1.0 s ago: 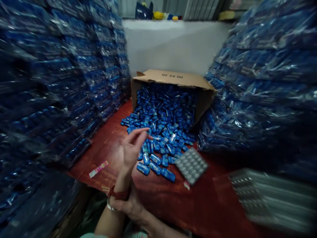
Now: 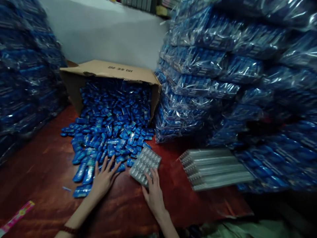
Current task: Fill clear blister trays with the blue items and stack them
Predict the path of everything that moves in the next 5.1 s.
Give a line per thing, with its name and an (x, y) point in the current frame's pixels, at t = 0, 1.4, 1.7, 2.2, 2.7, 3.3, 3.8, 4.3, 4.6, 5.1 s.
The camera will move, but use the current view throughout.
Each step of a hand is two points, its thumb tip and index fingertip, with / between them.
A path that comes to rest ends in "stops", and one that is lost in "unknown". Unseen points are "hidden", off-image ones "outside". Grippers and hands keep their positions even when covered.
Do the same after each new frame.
stack of clear blister trays: (145, 166) (128, 180) (101, 185) (89, 182) (52, 185) (68, 190) (83, 177) (27, 179) (81, 171) (86, 164)
clear blister tray: hidden hidden hidden hidden hidden hidden hidden (97, 179) (96, 177) (93, 174)
left hand: (117, 171)/(121, 162) (117, 197)/(119, 182) (92, 204)/(96, 183) (84, 206)/(87, 180) (56, 197)/(58, 179) (72, 201)/(71, 181) (84, 185)/(80, 171) (16, 195)/(6, 187) (82, 191)/(72, 178) (90, 185)/(83, 170)
right hand: (145, 184)/(144, 173) (128, 203)/(126, 201) (98, 219)/(97, 217) (91, 212)/(86, 213) (57, 204)/(57, 208) (76, 206)/(75, 211) (98, 187)/(94, 191) (103, 198)/(102, 198) (90, 196)/(87, 191) (93, 189)/(85, 192)

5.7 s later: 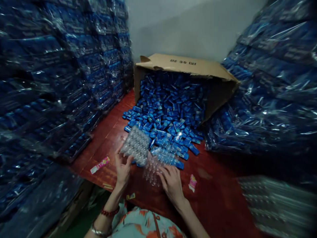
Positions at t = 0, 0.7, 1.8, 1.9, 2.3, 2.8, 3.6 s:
stack of clear blister trays: (135, 145) (151, 149) (151, 149) (151, 149) (138, 148) (148, 149) (129, 144)
clear blister tray: (156, 169) hidden hidden hidden (153, 188) stops
clear blister tray: hidden hidden hidden hidden (161, 152) (153, 169) (153, 169)
left hand: (131, 154)/(123, 145) (149, 165)/(141, 151) (150, 167)/(142, 152) (149, 167)/(141, 152) (138, 161)/(127, 150) (147, 166)/(139, 152) (131, 156)/(119, 147)
right hand: (162, 172)/(159, 167) (155, 169)/(149, 166) (154, 170)/(149, 169) (156, 170)/(151, 167) (159, 163)/(157, 158) (148, 169)/(146, 167) (159, 161)/(155, 158)

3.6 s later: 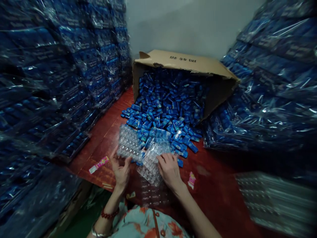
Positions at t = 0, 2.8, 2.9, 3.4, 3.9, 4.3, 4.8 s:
stack of clear blister trays: (129, 143) (107, 155) stops
clear blister tray: hidden (182, 184) (185, 182) (186, 188) (187, 195) (176, 183) (176, 183)
clear blister tray: (161, 142) (161, 142) (161, 142) (151, 158) (154, 160) stops
clear blister tray: (153, 165) (140, 140) (133, 138) (117, 124) (94, 150) stops
left hand: (131, 155)/(119, 146) (133, 146)/(127, 141) (130, 145)/(124, 140) (118, 134)/(111, 129) (177, 183)/(180, 180) (164, 168)/(167, 165) (159, 163)/(160, 155)
right hand: (160, 160)/(156, 157) (193, 165)/(191, 165) (195, 163)/(193, 163) (167, 156)/(165, 154) (204, 165)/(200, 163) (172, 163)/(173, 156) (176, 162)/(180, 157)

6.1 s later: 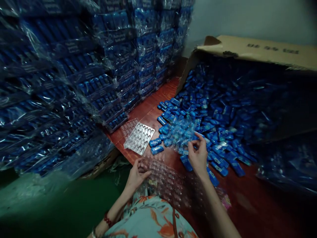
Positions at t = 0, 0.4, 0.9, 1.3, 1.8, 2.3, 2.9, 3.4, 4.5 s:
clear blister tray: (208, 197) (208, 197) (208, 197) (208, 197) (195, 189) (219, 190) stops
clear blister tray: (158, 177) (156, 174) (172, 144) (165, 127) stops
clear blister tray: (180, 133) (148, 125) (144, 118) stops
small blue packet: hidden hidden hidden (188, 162) (186, 162) (173, 155) (182, 163) (189, 174) (195, 172)
small blue packet: hidden hidden hidden hidden (214, 174) (207, 169) (205, 161) (226, 177) (210, 180)
left hand: (151, 170)/(145, 160) (146, 162)/(143, 164) (134, 124)/(127, 117) (167, 162)/(170, 159) (186, 164)/(186, 155) (173, 156)/(171, 151) (180, 162)/(179, 157) (184, 173)/(189, 173) (193, 164)/(198, 159)
right hand: (187, 139)/(193, 131) (169, 173)/(166, 162) (181, 142)/(180, 140) (206, 169)/(202, 163) (189, 182)/(191, 174) (204, 171)/(207, 164) (200, 159)/(199, 155) (214, 175)/(213, 171) (198, 180)/(193, 174)

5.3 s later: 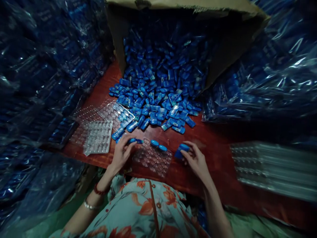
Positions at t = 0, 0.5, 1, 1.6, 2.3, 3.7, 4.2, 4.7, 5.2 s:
small blue packet: (135, 141) (151, 147) stops
small blue packet: (183, 150) (163, 152) (160, 147) stops
small blue packet: hidden hidden hidden (145, 124) (147, 153) (152, 150) stops
small blue packet: hidden hidden hidden (167, 123) (170, 158) (159, 152) (161, 151) stops
small blue packet: (122, 139) (122, 139) (122, 139) (122, 139) (122, 139) (127, 141) (137, 156) (149, 157) (151, 156)
small blue packet: hidden hidden hidden hidden (181, 133) (181, 133) (177, 136) (174, 159) (160, 157)
left hand: (136, 141)/(138, 137) (149, 153)/(152, 151) (149, 151)/(156, 147) (147, 126)/(148, 120) (142, 155)/(148, 152) (127, 145)/(125, 139) (132, 159)/(135, 152) (145, 160)/(151, 154) (150, 161)/(157, 156)
right hand: (179, 150)/(180, 144) (167, 158)/(161, 152) (162, 151)/(155, 148) (168, 128)/(161, 122) (171, 161)/(170, 154) (167, 154)/(165, 148) (175, 135)/(181, 133) (178, 161)/(180, 156) (162, 161)/(155, 158)

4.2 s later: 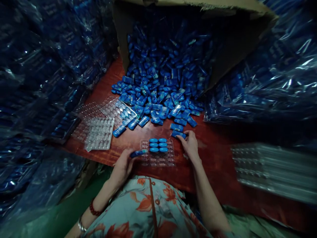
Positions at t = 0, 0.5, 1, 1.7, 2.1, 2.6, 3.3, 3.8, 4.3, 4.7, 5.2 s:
small blue packet: (139, 153) (151, 154) (154, 153) (156, 150) stops
small blue packet: (179, 135) (175, 158) (163, 155) (165, 152) stops
small blue packet: (144, 121) (144, 121) (144, 121) (143, 124) (128, 148) (149, 157) (153, 153) stops
small blue packet: (177, 128) (177, 128) (177, 128) (177, 136) (167, 159) (161, 158) (163, 155) stops
small blue packet: hidden hidden hidden hidden hidden hidden hidden (141, 125) (148, 160) (148, 155) (146, 157)
small blue packet: hidden hidden hidden hidden hidden hidden hidden (173, 125) (161, 161) (164, 158) (167, 163)
left hand: (134, 156)/(137, 149) (146, 158)/(152, 152) (151, 158)/(158, 154) (141, 127)/(143, 124) (132, 145)/(130, 145) (145, 158)/(150, 155) (151, 134)/(154, 127) (140, 130)/(143, 125) (141, 164)/(149, 158) (145, 158)/(150, 154) (144, 154)/(143, 150)
right hand: (177, 134)/(183, 132) (179, 160)/(181, 155) (163, 159)/(156, 156) (182, 141)/(180, 133) (171, 165)/(167, 159) (166, 163)/(159, 160) (176, 140)/(171, 131) (174, 129)/(170, 123) (168, 168)/(162, 161) (170, 163)/(164, 156) (174, 159)/(174, 157)

